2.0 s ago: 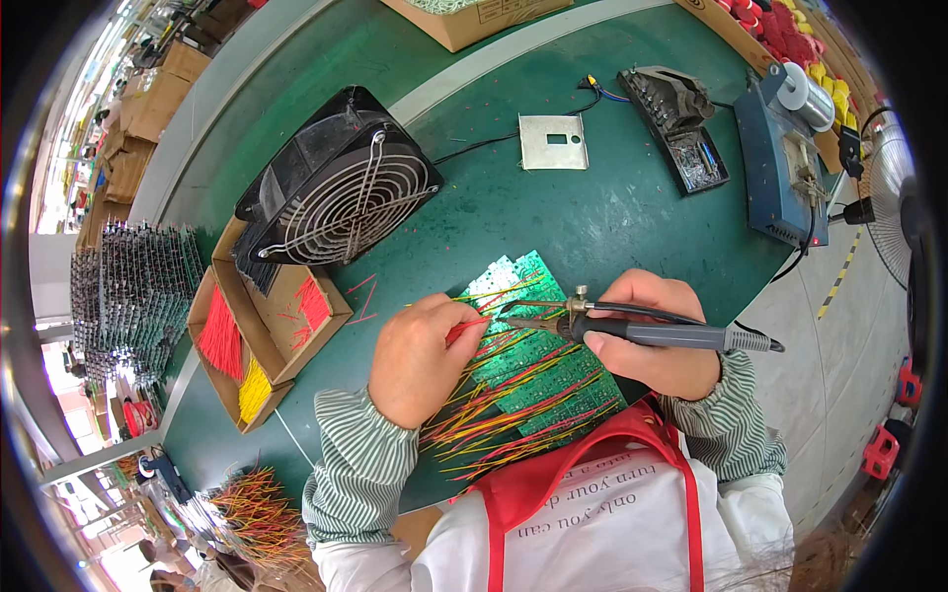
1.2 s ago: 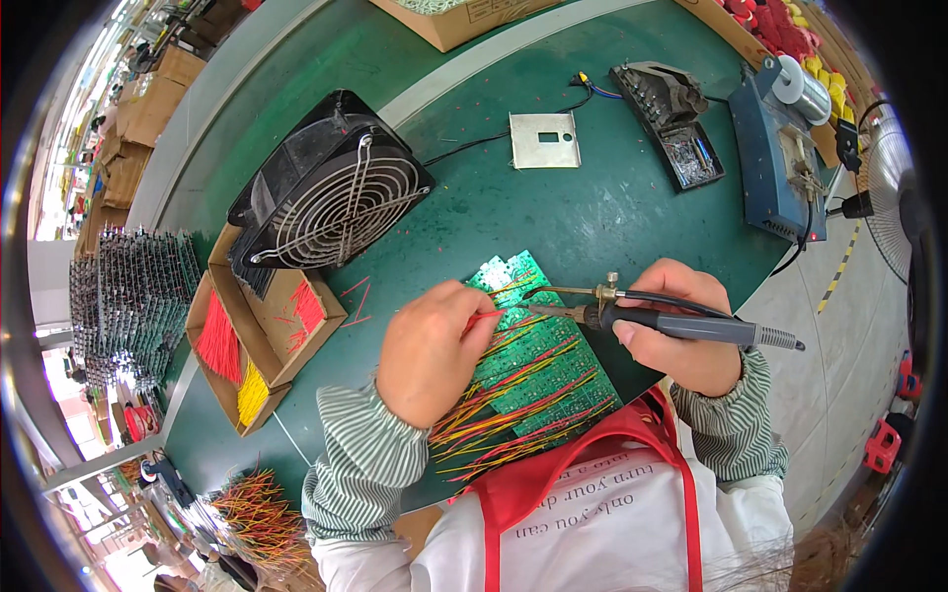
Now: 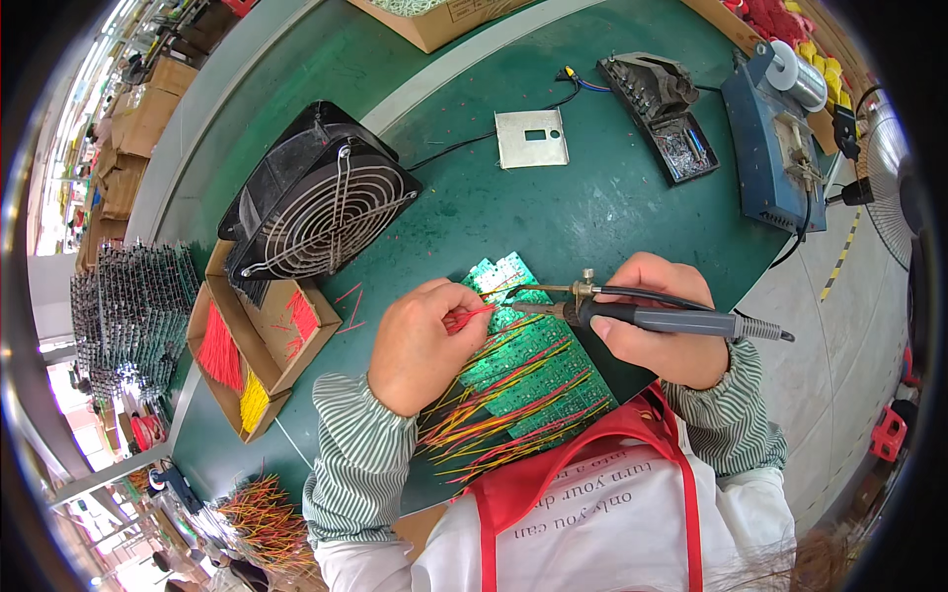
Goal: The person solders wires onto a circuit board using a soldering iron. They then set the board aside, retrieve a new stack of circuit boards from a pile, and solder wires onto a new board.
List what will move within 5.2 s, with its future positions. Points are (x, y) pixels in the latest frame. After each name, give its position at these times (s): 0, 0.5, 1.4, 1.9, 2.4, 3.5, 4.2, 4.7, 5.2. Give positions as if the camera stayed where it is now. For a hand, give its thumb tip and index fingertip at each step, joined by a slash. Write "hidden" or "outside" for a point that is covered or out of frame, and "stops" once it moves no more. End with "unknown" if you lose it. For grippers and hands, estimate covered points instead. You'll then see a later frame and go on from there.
grey soldering iron: (658, 318) (692, 315) (693, 313) (657, 379) (622, 381) (653, 369) (687, 364) (686, 358) (711, 351)
bunch of red wires: (464, 320) (452, 305) (485, 302) (444, 379) (447, 380) (470, 368) (494, 350) (494, 349) (520, 331)
left hand: (483, 318)/(474, 313) (469, 307)/(464, 300) (503, 300)/(496, 296) (464, 376)/(456, 370) (464, 375)/(456, 372) (484, 363)/(475, 360) (506, 351)/(497, 345) (508, 347)/(498, 345) (528, 337)/(519, 331)
right hand: (600, 327)/(614, 308) (639, 321)/(648, 299) (639, 318)/(650, 295) (602, 388)/(616, 364) (572, 394)/(581, 368) (598, 378)/(613, 354) (634, 368)/(646, 346) (632, 362)/(644, 341) (659, 355)/(669, 335)

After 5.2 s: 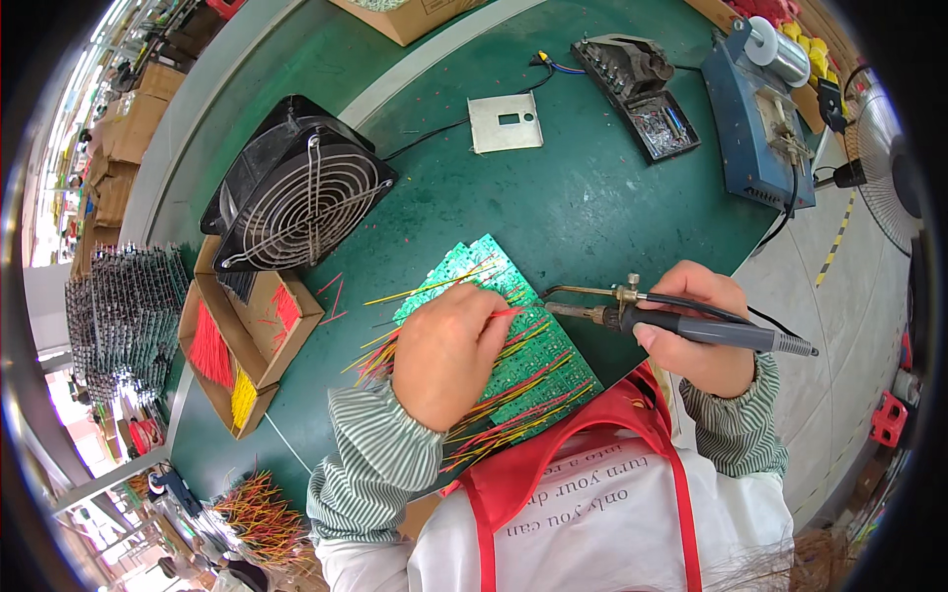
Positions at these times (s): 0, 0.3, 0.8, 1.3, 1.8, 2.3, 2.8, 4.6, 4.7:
grey soldering iron: (696, 329) (686, 324) (702, 340) (635, 398) (634, 395) (664, 388) (673, 393) (684, 377) (684, 376)
bunch of red wires: (499, 314) (502, 312) (496, 316) (444, 399) (446, 397) (343, 400) (416, 404) (500, 359) (500, 358)
left hand: (508, 320)/(499, 314) (509, 315)/(499, 313) (504, 319)/(496, 315) (467, 395)/(459, 389) (469, 394)/(459, 389) (356, 394)/(352, 384) (414, 400)/(411, 387) (507, 362)/(499, 359) (508, 361)/(500, 358)
right hand: (641, 333)/(652, 313) (634, 328)/(644, 307) (648, 343)/(661, 319) (583, 410)/(593, 386) (581, 406)/(592, 380) (610, 393)/(624, 370) (622, 397)/(637, 377) (634, 383)/(647, 362) (634, 382)/(647, 361)

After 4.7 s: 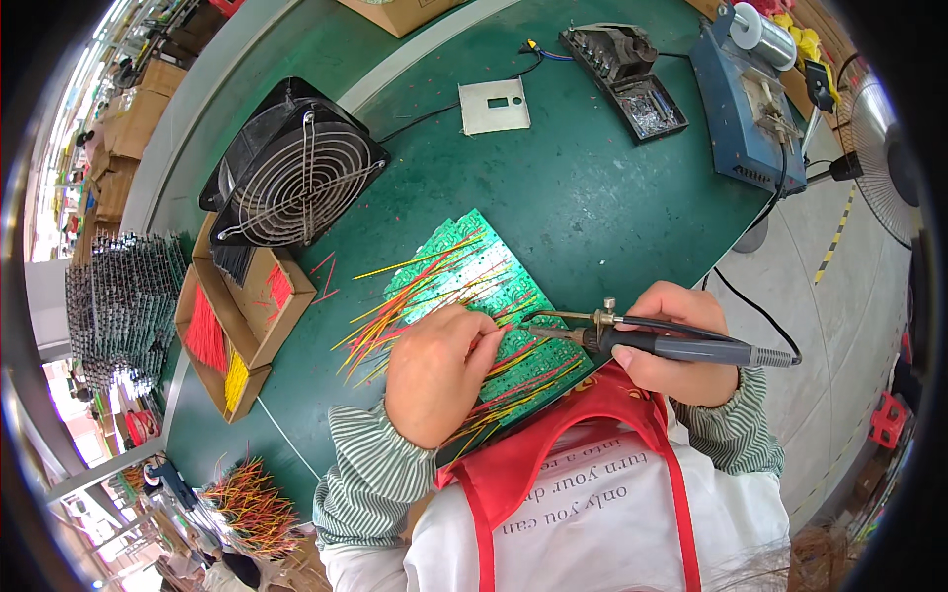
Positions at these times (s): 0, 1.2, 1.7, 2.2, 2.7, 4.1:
grey soldering iron: (674, 348) (694, 335) (690, 378) (636, 405) (655, 400) (612, 337)
bunch of red wires: (486, 334) (513, 318) (474, 373) (454, 403) (453, 402) (270, 280)
left hand: (494, 338)/(486, 335) (517, 322)/(507, 319) (476, 375)/(474, 368) (473, 400)/(466, 396) (468, 399)/(463, 398) (273, 282)/(263, 277)
right hand: (621, 354)/(634, 332) (643, 337)/(657, 316) (641, 383)/(658, 360) (585, 415)/(598, 393) (602, 410)/(614, 390) (583, 343)/(595, 313)

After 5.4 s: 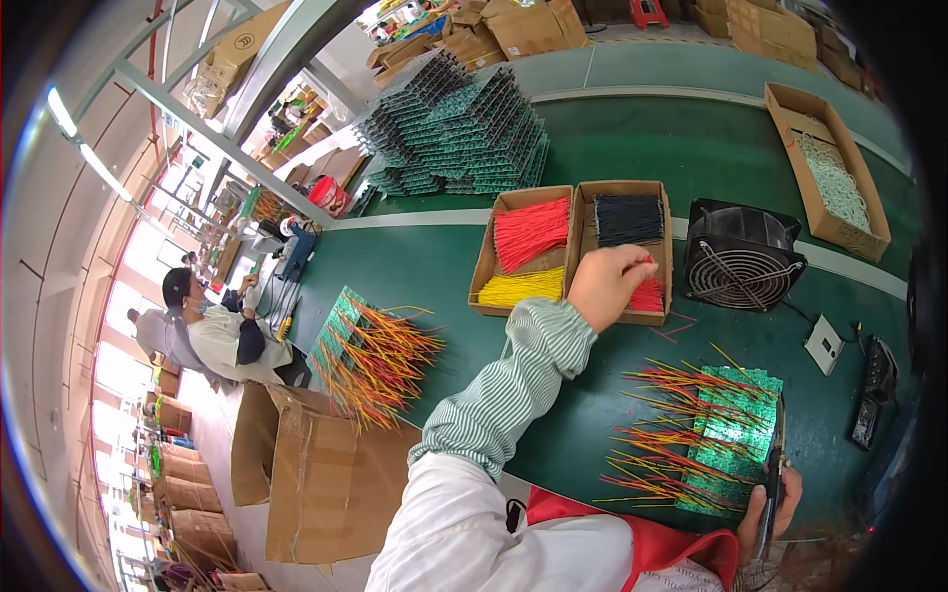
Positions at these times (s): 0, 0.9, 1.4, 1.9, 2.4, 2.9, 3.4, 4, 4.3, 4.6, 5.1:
grey soldering iron: (773, 481) (776, 532) (780, 568) (775, 566) (774, 557) (777, 564) (786, 565) (788, 564) (780, 576) (749, 580) (736, 573)
bunch of red wires: (647, 263) (691, 416) (722, 471) (710, 472) (704, 470) (703, 470) (725, 475) (724, 473) (715, 465) (665, 488) (657, 488)
left hand: (652, 273)/(647, 266) (688, 424)/(696, 414) (716, 479)/(720, 468) (713, 479)/(711, 472) (711, 480)/(709, 472) (709, 476)/(708, 470) (730, 482)/(728, 475) (730, 482)/(728, 475) (710, 475)/(711, 468) (671, 496)/(672, 490) (665, 497)/(664, 491)
right hand: (761, 494)/(788, 470) (760, 527)/(784, 511) (764, 550)/(779, 542) (759, 547)/(772, 541) (756, 540)/(769, 534) (762, 546)/(774, 542) (772, 546)/(781, 541) (775, 546)/(785, 542) (764, 559)/(776, 554) (731, 566)/(746, 559) (716, 558)/(729, 554)

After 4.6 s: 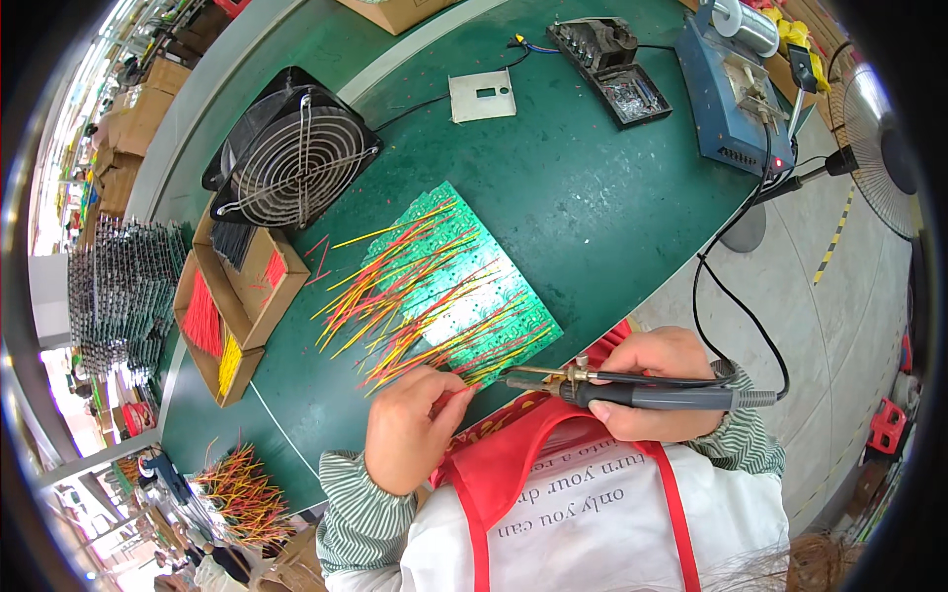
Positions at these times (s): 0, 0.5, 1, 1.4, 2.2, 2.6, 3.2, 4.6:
grey soldering iron: (649, 397) (624, 399) (643, 399) (659, 393) (668, 387) (687, 381) (678, 376) (709, 364)
bunch of red wires: (449, 395) (447, 399) (442, 401) (480, 382) (480, 369) (508, 363) (509, 360) (526, 344)
left hand: (465, 394)/(459, 389) (465, 397)/(459, 394) (452, 403)/(446, 399) (486, 384)/(478, 380) (483, 379)/(476, 374) (511, 369)/(504, 363) (517, 364)/(507, 361) (534, 349)/(525, 347)
right hand: (601, 406)/(612, 383) (574, 411)/(588, 392) (594, 411)/(606, 390) (610, 400)/(621, 380) (619, 392)/(630, 371) (637, 387)/(649, 365) (632, 381)/(641, 358) (660, 368)/(674, 349)

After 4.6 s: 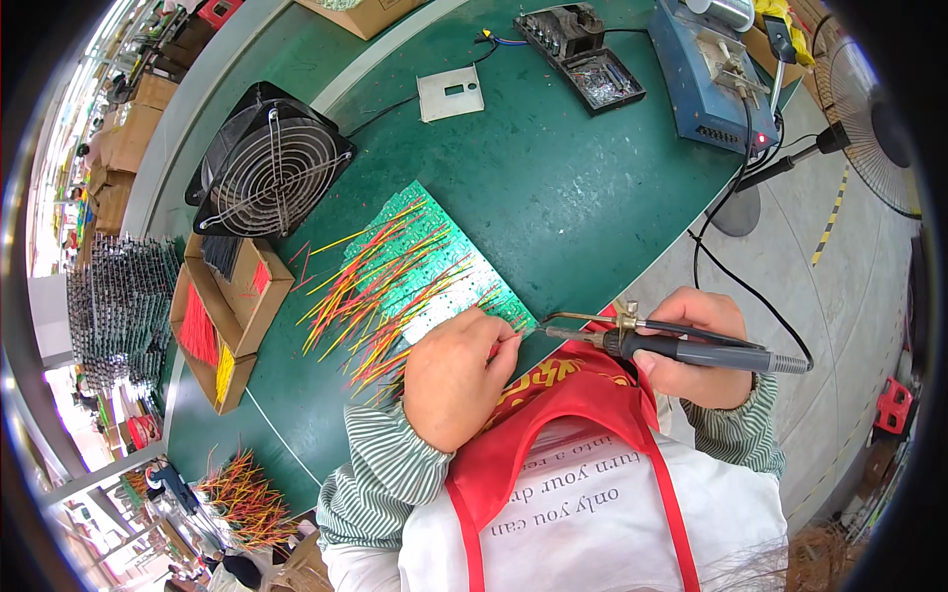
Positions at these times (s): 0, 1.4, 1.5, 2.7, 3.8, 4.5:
grey soldering iron: (693, 352) (573, 274) (569, 274) (604, 250) (582, 249) (515, 280)
green circuit board with red and yellow wires: (438, 281) (438, 281) (438, 281) (191, 420) (238, 517) (238, 517)
left hand: (512, 343)/(503, 342) (227, 271)/(232, 281) (234, 266)/(241, 276) (177, 484)/(179, 478) (197, 393)/(194, 392) (238, 241)/(238, 239)
right hand: (641, 359)/(655, 338) (557, 260)/(561, 235) (551, 263)/(556, 237) (582, 257)/(589, 231) (569, 261)/(574, 234) (496, 290)/(502, 253)

